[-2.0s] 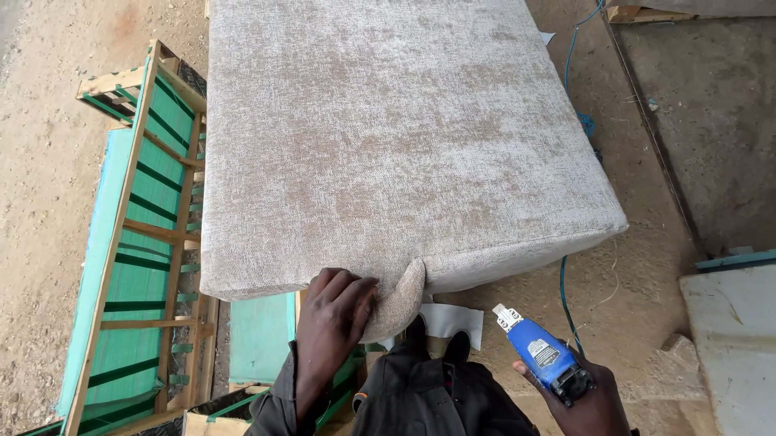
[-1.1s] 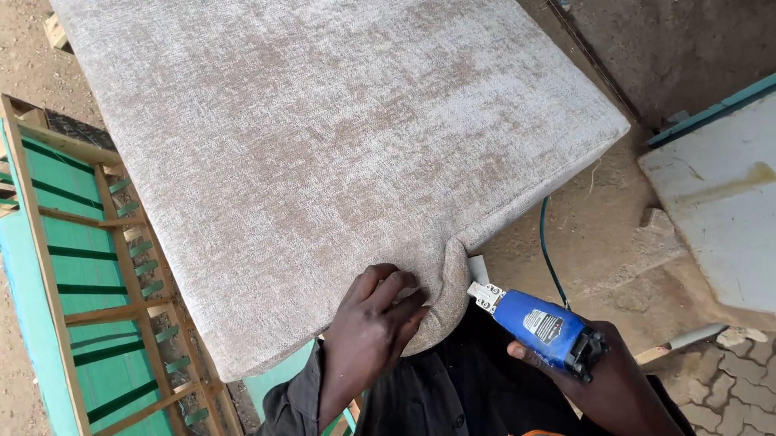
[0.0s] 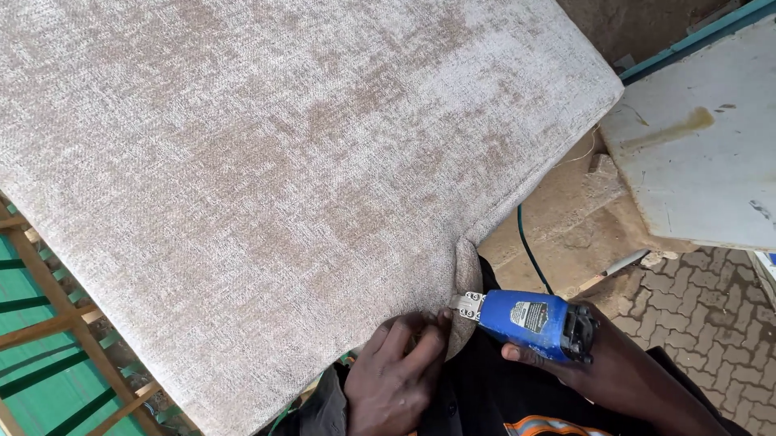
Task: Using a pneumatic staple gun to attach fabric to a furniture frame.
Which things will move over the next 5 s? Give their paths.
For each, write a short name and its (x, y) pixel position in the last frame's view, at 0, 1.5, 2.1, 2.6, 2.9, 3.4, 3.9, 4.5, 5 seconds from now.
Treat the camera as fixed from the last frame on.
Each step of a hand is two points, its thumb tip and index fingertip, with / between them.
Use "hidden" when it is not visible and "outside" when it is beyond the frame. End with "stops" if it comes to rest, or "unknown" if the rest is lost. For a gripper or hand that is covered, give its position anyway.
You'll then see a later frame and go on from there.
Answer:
blue pneumatic staple gun: (530, 320) (525, 342) (542, 323) (531, 331) (533, 308) (545, 315) (547, 327) (552, 319) (579, 306)
left hand: (442, 349)/(447, 310) (431, 329)/(441, 308) (441, 333)/(444, 310) (436, 336)/(443, 313) (444, 350)/(447, 325) (432, 319)/(409, 258) (433, 333)/(432, 328) (445, 327)/(424, 340) (392, 338)/(409, 317)
right hand: (505, 354)/(523, 345) (497, 374)/(519, 381) (517, 357)/(547, 354) (513, 361)/(509, 354) (512, 343)/(538, 336) (519, 343)/(559, 350) (521, 358)/(547, 353) (521, 351)/(584, 350) (542, 336)/(578, 336)

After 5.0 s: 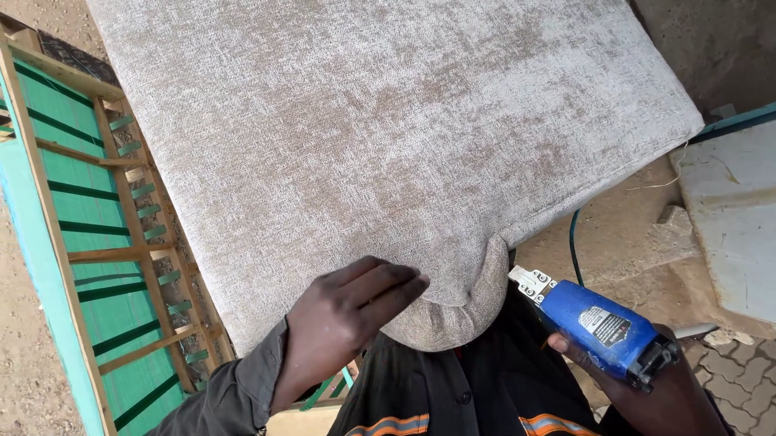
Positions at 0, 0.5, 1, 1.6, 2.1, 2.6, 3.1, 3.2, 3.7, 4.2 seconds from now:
blue pneumatic staple gun: (599, 328) (581, 328) (575, 339) (562, 391) outside (574, 433) (562, 390) (563, 392) (558, 370) (559, 381)
left hand: (403, 293)/(423, 279) (438, 307)/(435, 298) (459, 289)/(467, 253) (466, 312)/(514, 232) (458, 317)/(506, 225) (462, 308)/(506, 226) (456, 326)/(512, 235) (453, 325)/(511, 237) stops
right hand: (553, 349)/(591, 359) (544, 352)/(589, 366) (536, 359)/(566, 363) (504, 408)/(505, 344) outside outside outside/(519, 407) outside/(525, 411) (523, 398)/(521, 380) (533, 415)/(547, 381)

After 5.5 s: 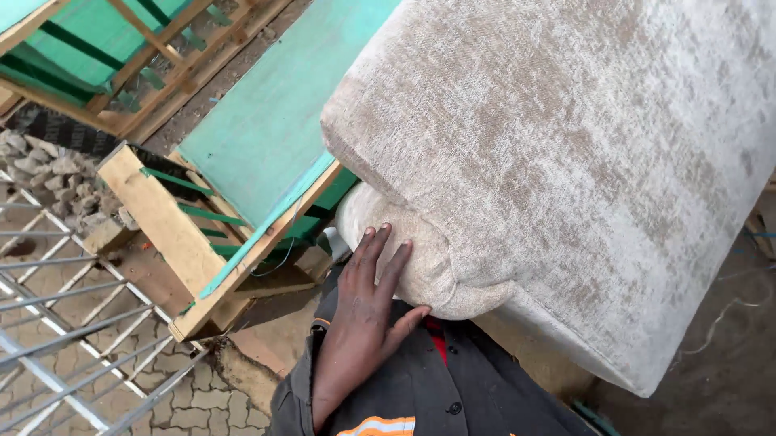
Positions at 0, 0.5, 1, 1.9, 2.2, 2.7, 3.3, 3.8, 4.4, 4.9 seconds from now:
blue pneumatic staple gun: hidden (571, 281) (563, 282) (559, 287) (558, 283) (561, 282) (559, 283) (557, 280) (577, 275) (552, 289)
left hand: (429, 306)/(411, 244) (468, 311)/(406, 251) (470, 295)/(405, 237) (474, 293)/(408, 232) (474, 291)/(407, 232) (471, 285)/(407, 230) (470, 286)/(407, 230) (471, 284)/(407, 228) (479, 292)/(411, 231) (479, 296)/(408, 232)
right hand: (626, 380)/(572, 303) (614, 292)/(541, 252) (611, 289)/(536, 251) (590, 285)/(527, 257) (593, 290)/(530, 254) (599, 287)/(531, 250) (599, 284)/(530, 248) (600, 281)/(527, 246) (640, 268)/(547, 254) (583, 299)/(522, 263)

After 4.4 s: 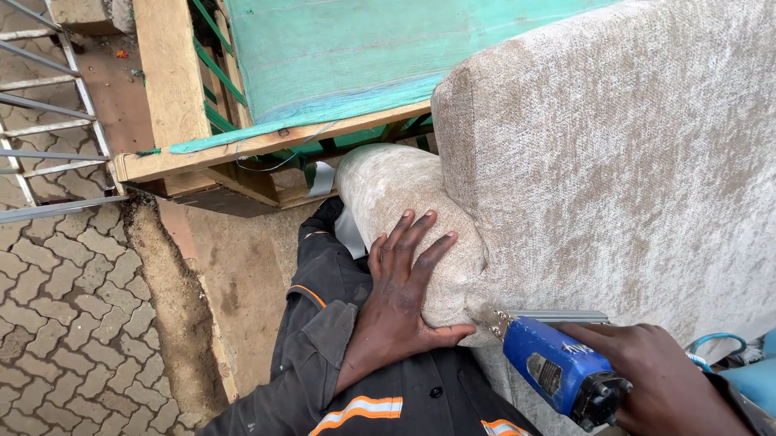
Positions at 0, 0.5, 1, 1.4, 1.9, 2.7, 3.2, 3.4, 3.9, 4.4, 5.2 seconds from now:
blue pneumatic staple gun: (558, 362) (530, 363) (520, 357) (571, 348) (562, 351) (534, 334) (534, 341) (532, 339) (507, 344) (499, 332) (560, 353)
left hand: (475, 331)/(455, 238) (473, 334)/(452, 238) (468, 328)/(451, 233) (471, 320)/(455, 239) (480, 295)/(462, 237) (468, 280)/(470, 239) (470, 255)/(476, 238) (468, 252)/(476, 237) (463, 246)/(473, 231) (460, 243)/(470, 232) (493, 268)/(479, 269)
right hand: (617, 391)/(543, 328) (552, 386)/(519, 324) (541, 373)/(517, 324) (585, 370)/(556, 319) (578, 370)/(556, 320) (545, 353)/(523, 309) (554, 359)/(525, 318) (553, 359)/(523, 320) (533, 370)/(511, 307) (517, 359)/(502, 300) (583, 377)/(553, 320)

